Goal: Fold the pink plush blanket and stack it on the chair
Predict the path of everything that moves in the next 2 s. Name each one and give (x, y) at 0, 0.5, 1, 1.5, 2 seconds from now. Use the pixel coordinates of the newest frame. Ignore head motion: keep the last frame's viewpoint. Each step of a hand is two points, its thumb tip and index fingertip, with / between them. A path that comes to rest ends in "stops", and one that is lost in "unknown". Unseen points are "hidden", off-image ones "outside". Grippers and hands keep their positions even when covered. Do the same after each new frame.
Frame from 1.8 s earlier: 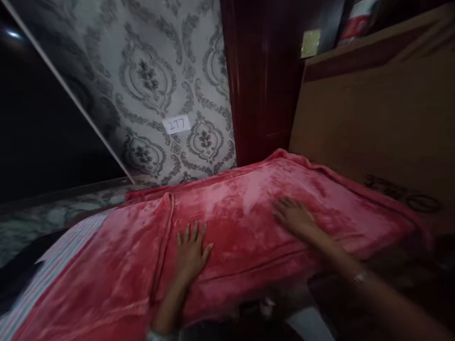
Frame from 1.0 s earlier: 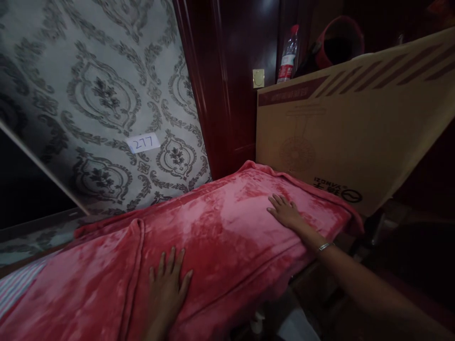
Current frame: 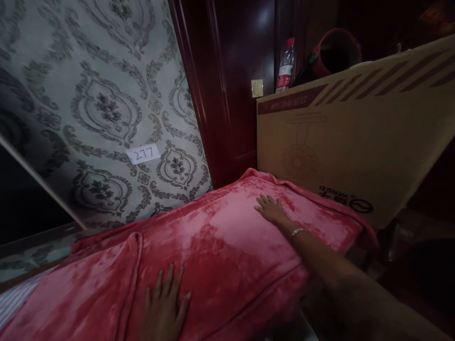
left hand: (181, 293)/(180, 269) (183, 246)/(180, 232) (190, 240)/(186, 231) stops
right hand: (255, 206)/(255, 199) (219, 218)/(218, 208) (212, 214)/(210, 207) (253, 194)/(254, 189) (247, 211)/(248, 199)

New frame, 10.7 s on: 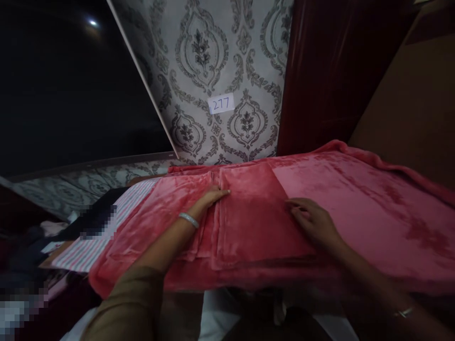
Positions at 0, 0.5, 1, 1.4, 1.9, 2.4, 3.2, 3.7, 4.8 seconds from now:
pink plush blanket: (219, 218) (218, 217) (218, 216) (214, 217) (215, 217) (218, 217) (215, 216) (212, 217) (210, 218)
left hand: (229, 192)/(222, 194) (226, 200)/(222, 199) (222, 218)/(221, 214) (226, 183)/(220, 178) (224, 183)/(220, 176) (220, 226)/(220, 202) (215, 236)/(217, 213) (210, 233)/(214, 211) (245, 197)/(239, 186)
right hand: (292, 209)/(284, 204) (290, 208)/(287, 200) (282, 221)/(284, 201) (284, 208)/(282, 197) (283, 211)/(281, 199) (280, 217)/(282, 200) (283, 229)/(286, 203) (285, 231)/(285, 208) (256, 229)/(253, 208)

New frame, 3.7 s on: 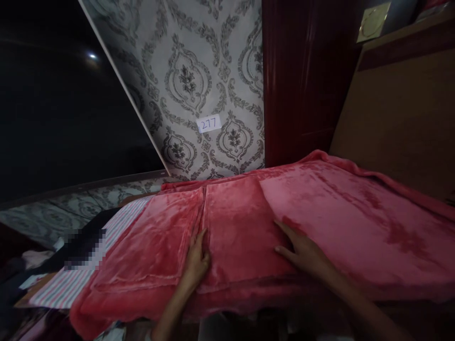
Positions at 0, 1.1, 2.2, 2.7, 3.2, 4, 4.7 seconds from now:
left hand: (203, 253)/(206, 229) (237, 212)/(230, 201) (223, 212)/(213, 204) (233, 196)/(227, 186) (230, 196)/(222, 189) (237, 215)/(227, 203) (233, 229)/(222, 215)
right hand: (276, 245)/(275, 221) (249, 245)/(245, 223) (245, 215)/(244, 202) (245, 215)/(243, 203) (240, 200)/(241, 190) (241, 200)/(242, 190) (258, 210)/(256, 198)

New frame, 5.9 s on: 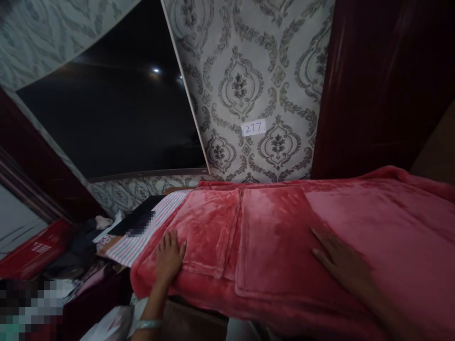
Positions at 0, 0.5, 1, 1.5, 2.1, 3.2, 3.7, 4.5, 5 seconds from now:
pink plush blanket: (236, 235) (236, 235) (236, 235) (236, 235) (233, 230) (228, 232) (226, 230) (218, 228) (268, 233)
left hand: (181, 244)/(174, 232) (213, 257)/(217, 239) (205, 237)/(207, 222) (222, 264)/(228, 243) (157, 250)/(158, 247) unknown
right hand: (315, 249)/(313, 231) (315, 249)/(312, 231) (273, 217)/(271, 203) (232, 216)/(230, 207) (206, 197)/(204, 191) (192, 193)/(194, 195) (197, 196)/(189, 191) (209, 170)/(205, 172) (294, 187)/(288, 185)

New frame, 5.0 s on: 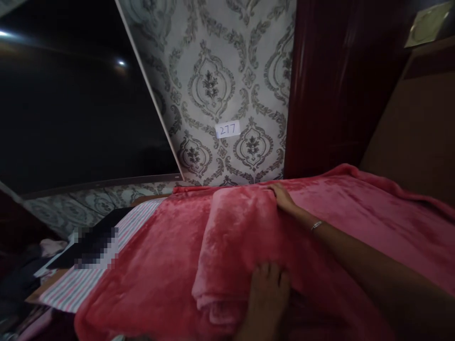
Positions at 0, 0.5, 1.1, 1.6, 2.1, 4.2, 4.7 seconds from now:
pink plush blanket: (245, 244) (249, 241) (255, 244) (259, 247) stops
left hand: (280, 283)/(287, 271) (280, 280)/(296, 265) (308, 283)/(316, 276) (246, 233)/(244, 216) (250, 261)/(246, 233) unknown
right hand: (269, 191)/(264, 189) (265, 190)/(261, 176) (277, 195)/(273, 183) (263, 191)/(264, 177) (256, 219)/(257, 204) (289, 273)/(278, 244) (291, 252)/(280, 239)

